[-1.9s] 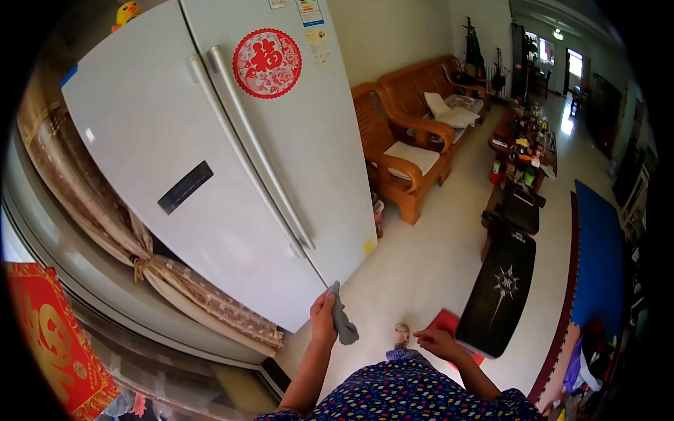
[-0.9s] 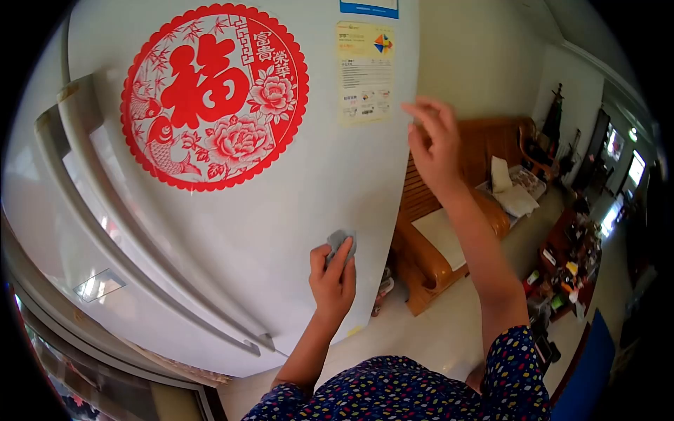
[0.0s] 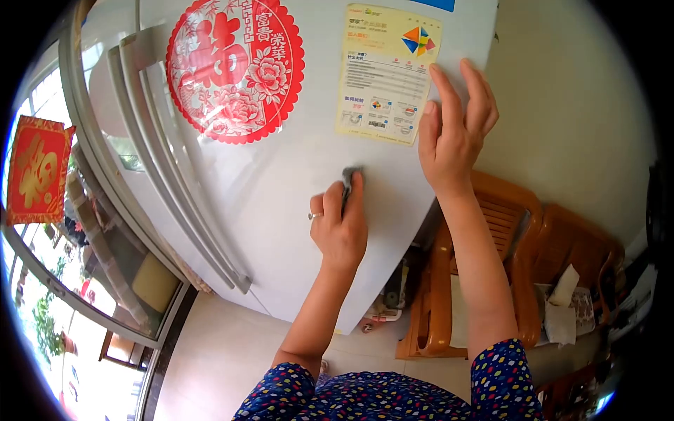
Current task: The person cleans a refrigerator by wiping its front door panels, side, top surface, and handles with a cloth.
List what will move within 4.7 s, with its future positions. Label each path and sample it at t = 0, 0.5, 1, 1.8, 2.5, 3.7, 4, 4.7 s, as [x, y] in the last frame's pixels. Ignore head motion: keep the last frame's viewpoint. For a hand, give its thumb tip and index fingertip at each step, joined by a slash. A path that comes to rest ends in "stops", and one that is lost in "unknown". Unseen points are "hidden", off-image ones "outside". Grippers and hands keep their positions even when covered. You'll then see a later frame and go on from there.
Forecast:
gray cleaning cloth: [349, 182] [348, 174] [338, 190] [347, 167] [344, 174] [309, 171] [317, 174] [323, 176]
left hand: [345, 200]/[353, 176] [345, 192]/[354, 165] [337, 203]/[346, 178] [347, 193]/[358, 165] [346, 194]/[354, 167] [314, 192]/[319, 168] [320, 197]/[325, 172] [324, 196]/[332, 170]

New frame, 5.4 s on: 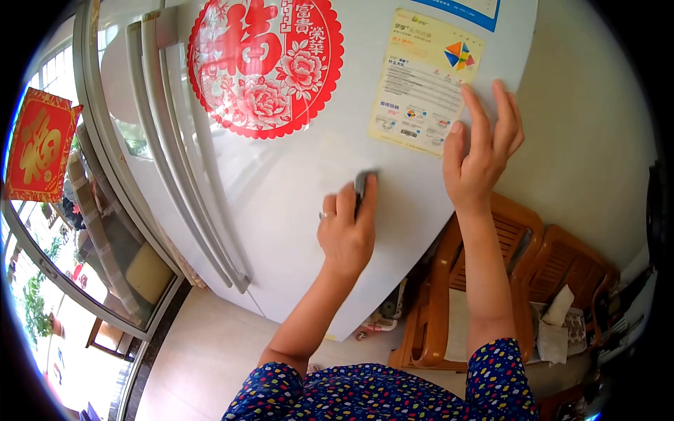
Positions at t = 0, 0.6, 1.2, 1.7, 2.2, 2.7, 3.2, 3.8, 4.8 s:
gray cleaning cloth: [361, 185] [370, 173] [369, 189] [353, 178] [386, 182] [386, 189] [381, 174] [379, 184] [372, 176]
left hand: [355, 204]/[368, 178] [364, 195]/[379, 168] [363, 208]/[376, 181] [354, 200]/[363, 174] [376, 200]/[387, 175] [376, 202]/[387, 183] [372, 198]/[380, 188] [368, 201]/[379, 185] [361, 198]/[373, 175]

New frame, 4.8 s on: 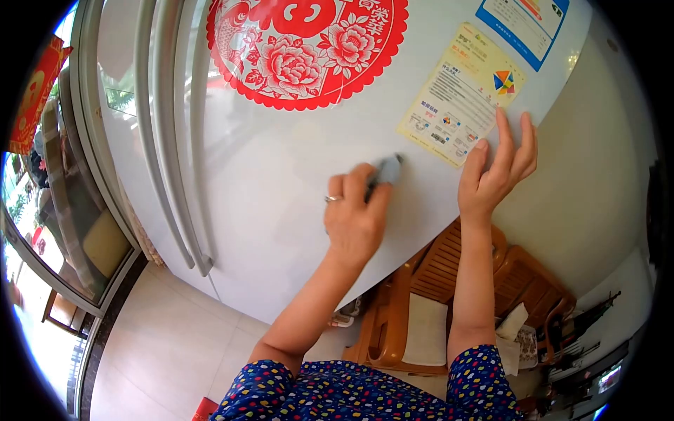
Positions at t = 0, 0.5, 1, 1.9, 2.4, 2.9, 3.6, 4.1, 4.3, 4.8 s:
gray cleaning cloth: [386, 173] [389, 192] [399, 193] [387, 235] [373, 215] [376, 221] [391, 232] [374, 214] [393, 227] [372, 214]
left hand: [369, 192]/[389, 172] [374, 210]/[384, 204] [382, 208]/[393, 201] [381, 222]/[380, 198] [363, 188]/[362, 163] [362, 197]/[366, 172] [378, 206]/[384, 180] [364, 184]/[363, 159] [380, 200]/[385, 175] [358, 188]/[364, 165]

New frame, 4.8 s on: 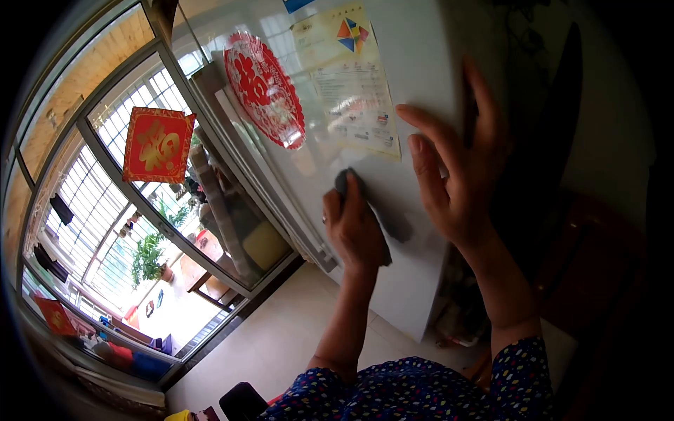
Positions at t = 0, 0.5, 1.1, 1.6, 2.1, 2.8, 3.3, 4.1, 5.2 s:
gray cleaning cloth: [372, 217] [361, 218] [357, 211] [363, 227] [362, 218] [395, 220] [343, 175] [352, 183] [354, 216]
left hand: [354, 195]/[349, 174] [343, 197]/[338, 177] [341, 190]/[335, 167] [350, 206]/[346, 186] [345, 195]/[338, 174] [384, 204]/[379, 178] [355, 189]/[345, 167] [354, 189]/[346, 168] [342, 187]/[336, 170]
right hand: [417, 136]/[407, 116] [420, 138]/[409, 119] [423, 142]/[413, 125] [427, 140]/[414, 127] [427, 139]/[414, 130] [427, 139]/[416, 130] [422, 137]/[407, 126] [424, 139]/[409, 127] [430, 136]/[413, 130]

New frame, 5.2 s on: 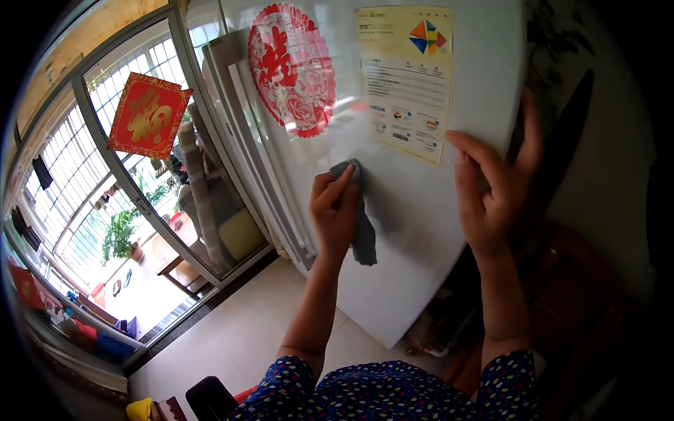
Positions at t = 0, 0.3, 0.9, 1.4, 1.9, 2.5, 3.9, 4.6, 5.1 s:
gray cleaning cloth: [361, 216] [353, 210] [344, 178] [357, 204] [353, 189] [347, 173] [341, 173] [351, 174] [364, 171]
left hand: [352, 185]/[349, 166] [346, 176]/[344, 162] [352, 172]/[350, 169] [361, 179]/[357, 175] [352, 170]/[350, 167] [355, 166]/[353, 162] [346, 172]/[345, 169] [349, 171]/[352, 165] [364, 177]/[367, 170]

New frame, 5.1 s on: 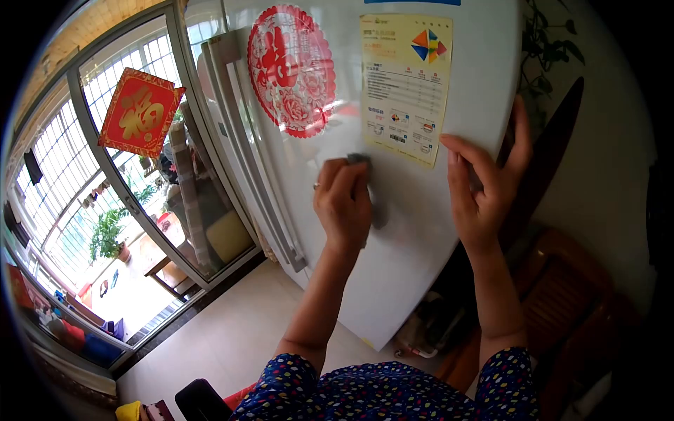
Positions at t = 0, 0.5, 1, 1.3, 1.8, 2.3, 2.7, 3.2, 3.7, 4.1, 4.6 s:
gray cleaning cloth: [361, 171] [396, 201] [356, 195] [359, 243] [330, 273] [364, 291] [363, 242] [376, 245] [390, 292] [377, 292] [371, 228]
left hand: [361, 177]/[364, 169] [393, 197]/[401, 193] [349, 167]/[350, 162] [362, 214]/[363, 210] [300, 249]/[283, 228] [339, 271]/[333, 260] [356, 231]/[353, 222] [368, 235]/[373, 231] [386, 247]/[393, 242] [374, 238]/[381, 233] [366, 234]/[373, 229]

